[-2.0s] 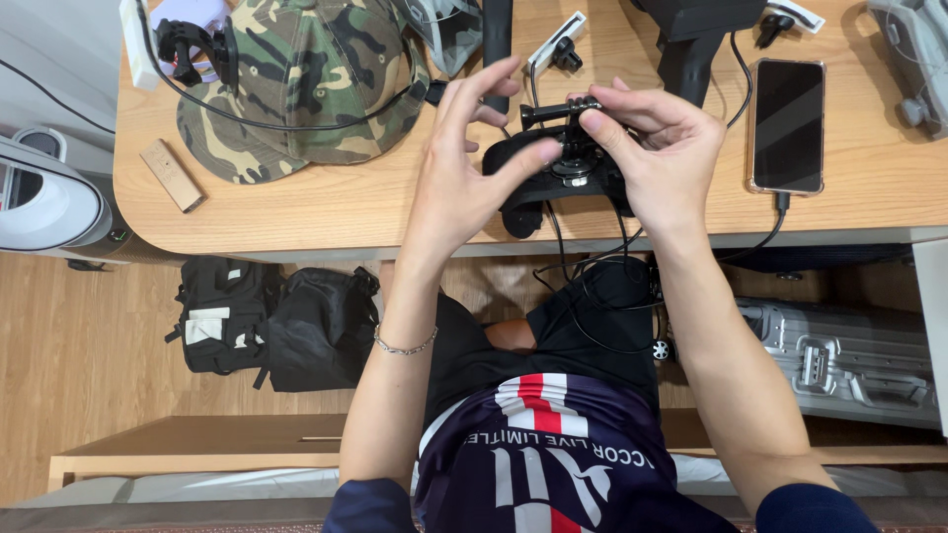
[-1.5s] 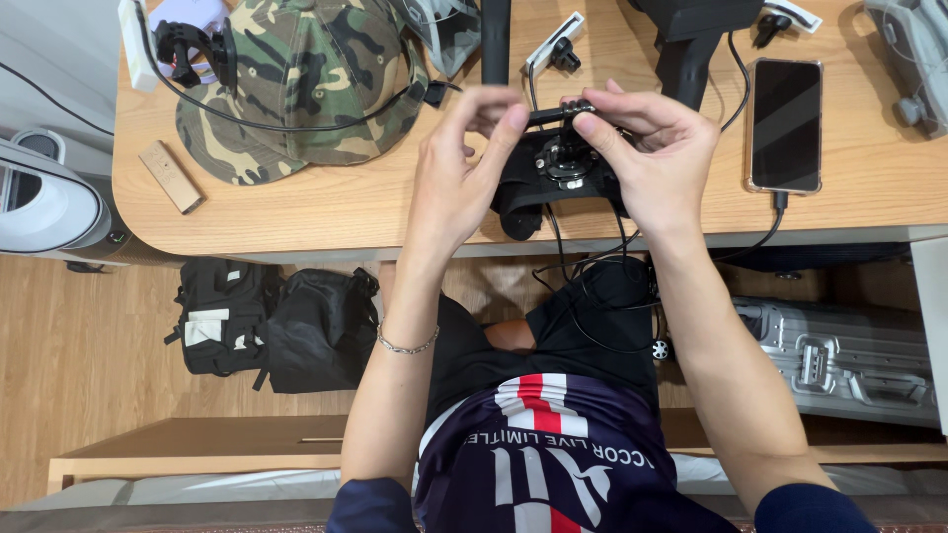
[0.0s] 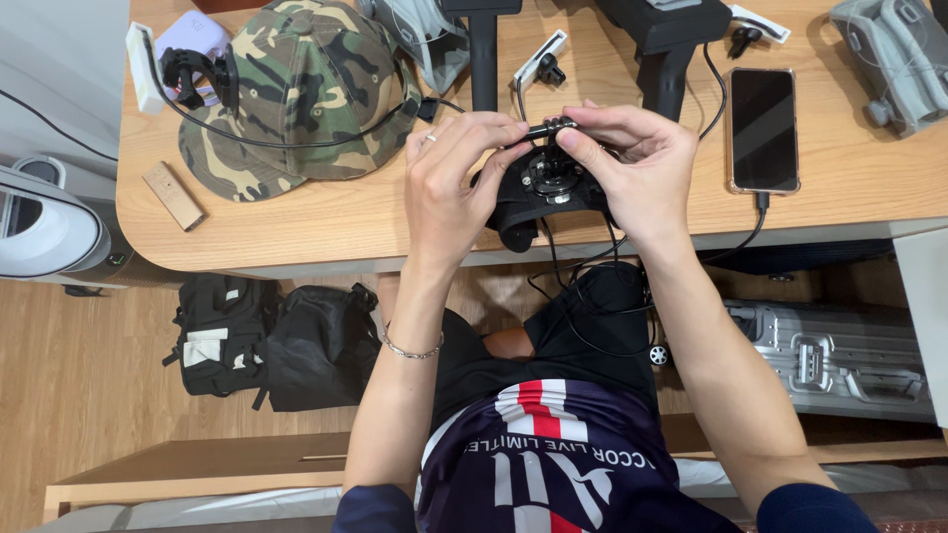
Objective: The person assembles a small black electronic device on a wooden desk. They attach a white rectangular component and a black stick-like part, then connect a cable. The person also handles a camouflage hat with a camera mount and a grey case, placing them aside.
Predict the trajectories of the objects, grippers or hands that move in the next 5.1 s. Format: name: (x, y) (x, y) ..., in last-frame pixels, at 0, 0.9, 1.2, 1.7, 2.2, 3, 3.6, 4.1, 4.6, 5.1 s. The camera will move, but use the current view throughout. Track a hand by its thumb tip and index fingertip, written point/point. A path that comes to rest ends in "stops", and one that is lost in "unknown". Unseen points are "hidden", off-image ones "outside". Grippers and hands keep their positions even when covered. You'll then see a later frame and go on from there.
black wrist strap camera mount: (548, 181) (568, 180) (623, 185) (829, 231) outside outside outside outside outside outside
left hand: (523, 146)/(517, 134) (540, 157)/(509, 83) (570, 150)/(561, 74) (715, 155)/(737, 76) outside outside outside outside (944, 192)/(934, 175) (916, 212)/(925, 183)
right hand: (565, 138)/(576, 112) (592, 130)/(605, 102) (659, 128)/(678, 96) (941, 177)/outside outside outside outside outside outside outside

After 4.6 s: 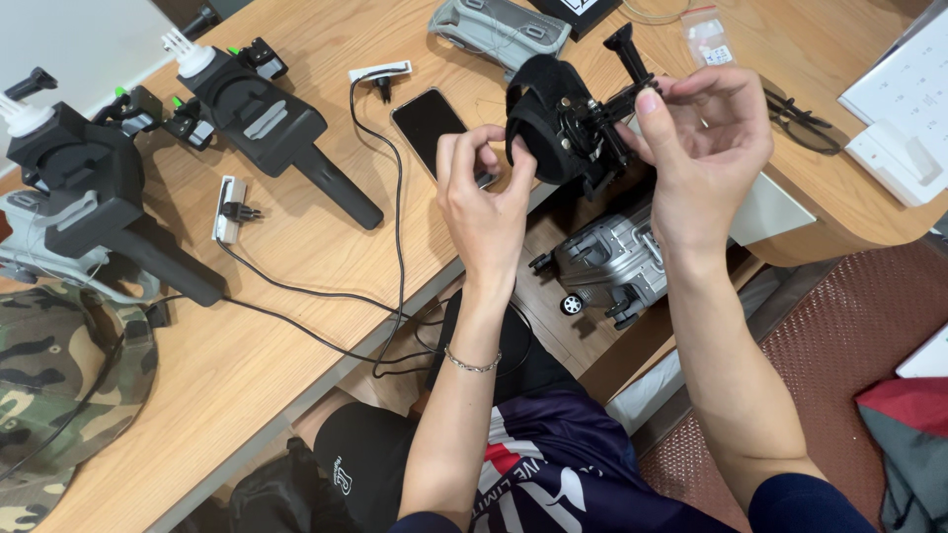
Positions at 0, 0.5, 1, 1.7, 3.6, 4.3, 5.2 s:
black wrist strap camera mount: (566, 121) (546, 143) (535, 152) (583, 155) outside outside outside
left hand: (517, 147)/(502, 141) (530, 158)/(519, 137) (558, 160)/(535, 126) (585, 165)/(581, 139) (714, 81)/outside (694, 76)/outside (627, 119)/(629, 38)
right hand: (650, 94)/(684, 87) (614, 116)/(653, 104) (592, 147)/(632, 135) (593, 171)/(615, 138) outside outside outside

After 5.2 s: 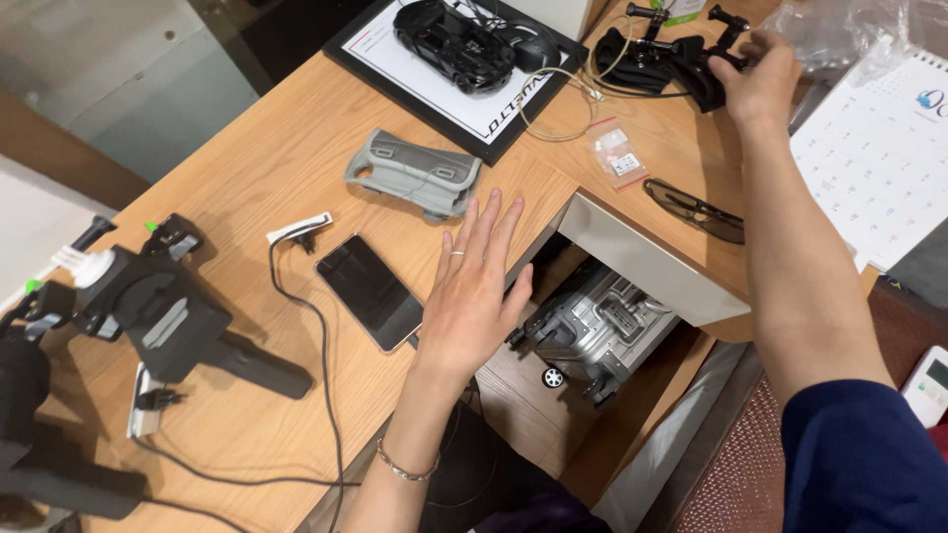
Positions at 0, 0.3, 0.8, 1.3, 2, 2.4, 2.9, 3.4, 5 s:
black wrist strap camera mount: (699, 68) (678, 93) (678, 93) hidden hidden hidden hidden hidden hidden
grey plastic case: hidden hidden outside outside outside outside outside outside (652, 136)
grey plastic case: (413, 173) (413, 173) (413, 173) (413, 173) (413, 173) (413, 173) (413, 173) (413, 173) (506, 195)
left hand: (529, 270)/(514, 201) (506, 303)/(484, 233) (432, 354)/(384, 294) (224, 457)/(174, 431) outside outside outside outside (494, 210)/(490, 189)
right hand: (716, 66)/(759, 33) (737, 75)/(782, 36) (617, 112)/(622, 71) (311, 271)/(282, 271) outside/(94, 509) outside/(112, 511) outside outside (666, 133)/(687, 101)

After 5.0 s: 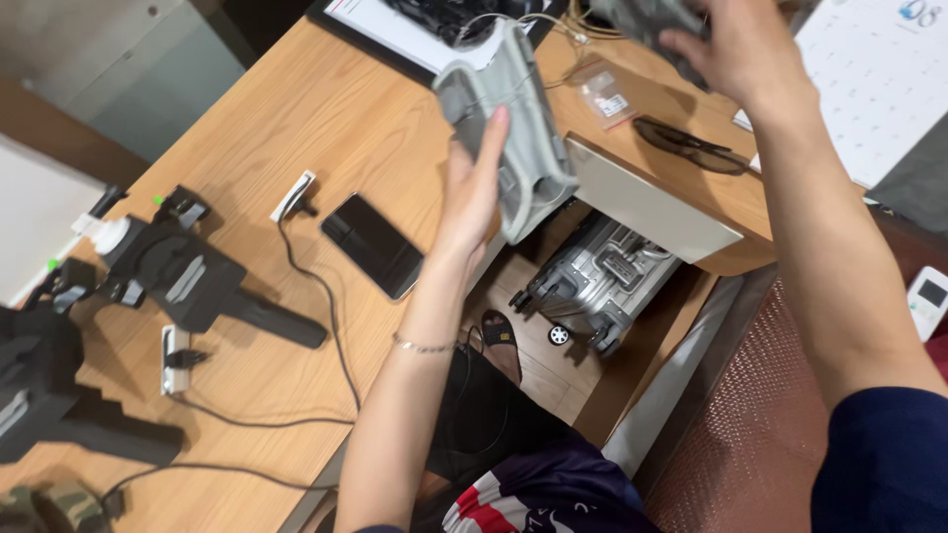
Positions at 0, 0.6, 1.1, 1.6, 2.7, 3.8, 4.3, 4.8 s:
grey plastic case: (652, 22) (734, 54) (734, 54) (734, 54) (734, 54) hidden hidden hidden
grey plastic case: (507, 130) (617, 58) (717, 20) (707, 43) (704, 34) (572, 188) hidden hidden
black handheld gripper device with white mount: (37, 392) (37, 392) (37, 392) (37, 392) (37, 392) (37, 392) (37, 392) (37, 427)
left hand: (498, 116)/(491, 110) (603, 53)/(580, 57) (691, 42)/outside (669, 93)/(711, 25) (632, 113)/(684, 11) (390, 269)/(338, 214) (96, 452)/(2, 445) (28, 475)/outside
right hand: (665, 37)/(684, 0) (704, 30)/(709, 7) (753, 2)/outside (710, 101)/(733, 2) (707, 63)/outside (425, 216)/(395, 191) (159, 384)/(117, 381) (66, 414)/(73, 381)

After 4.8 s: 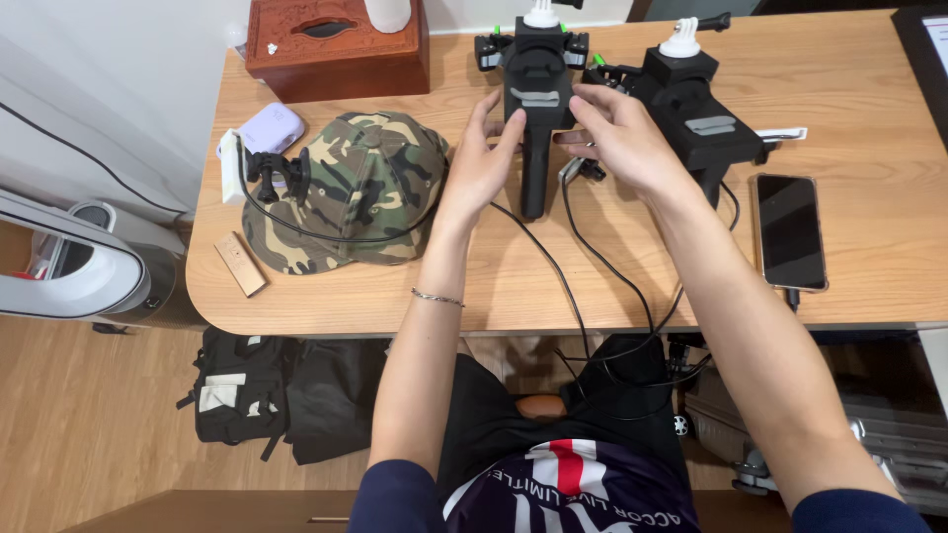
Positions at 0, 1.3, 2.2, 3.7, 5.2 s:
black handheld gripper device with white mount: (536, 92) (520, 186) (515, 189) (517, 184) (518, 180)
black thumbscrew: (569, 3) (542, 83) (539, 91) (534, 88) (542, 83)
left hand: (523, 114)/(497, 89) (484, 184)/(459, 145) (516, 92)/(518, 78) stops
right hand: (575, 101)/(574, 85) (590, 135)/(578, 135) (553, 73)/(552, 74) (548, 86)/(541, 82) (551, 84)/(546, 73)

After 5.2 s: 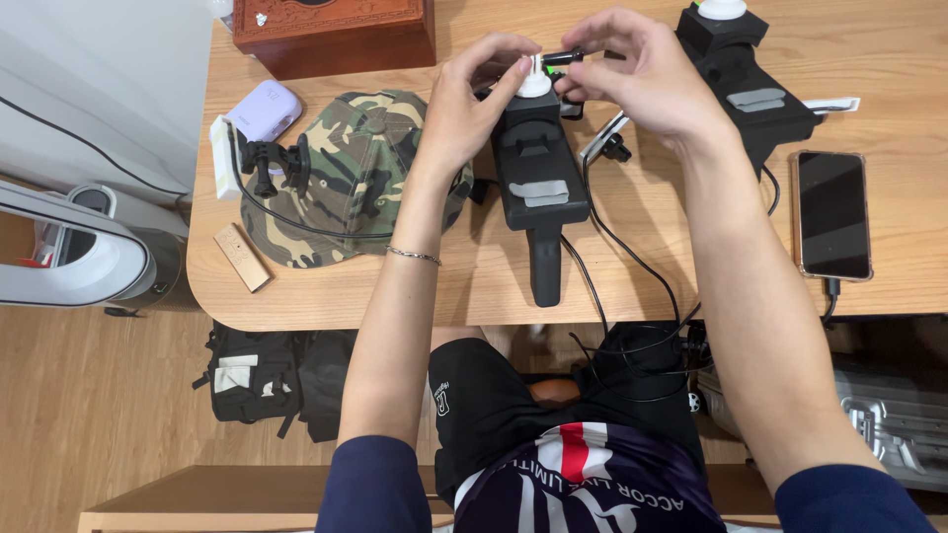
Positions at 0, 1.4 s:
left hand: (529, 63)/(533, 50) (526, 71)/(523, 28)
right hand: (574, 57)/(568, 43) (563, 52)/(551, 52)

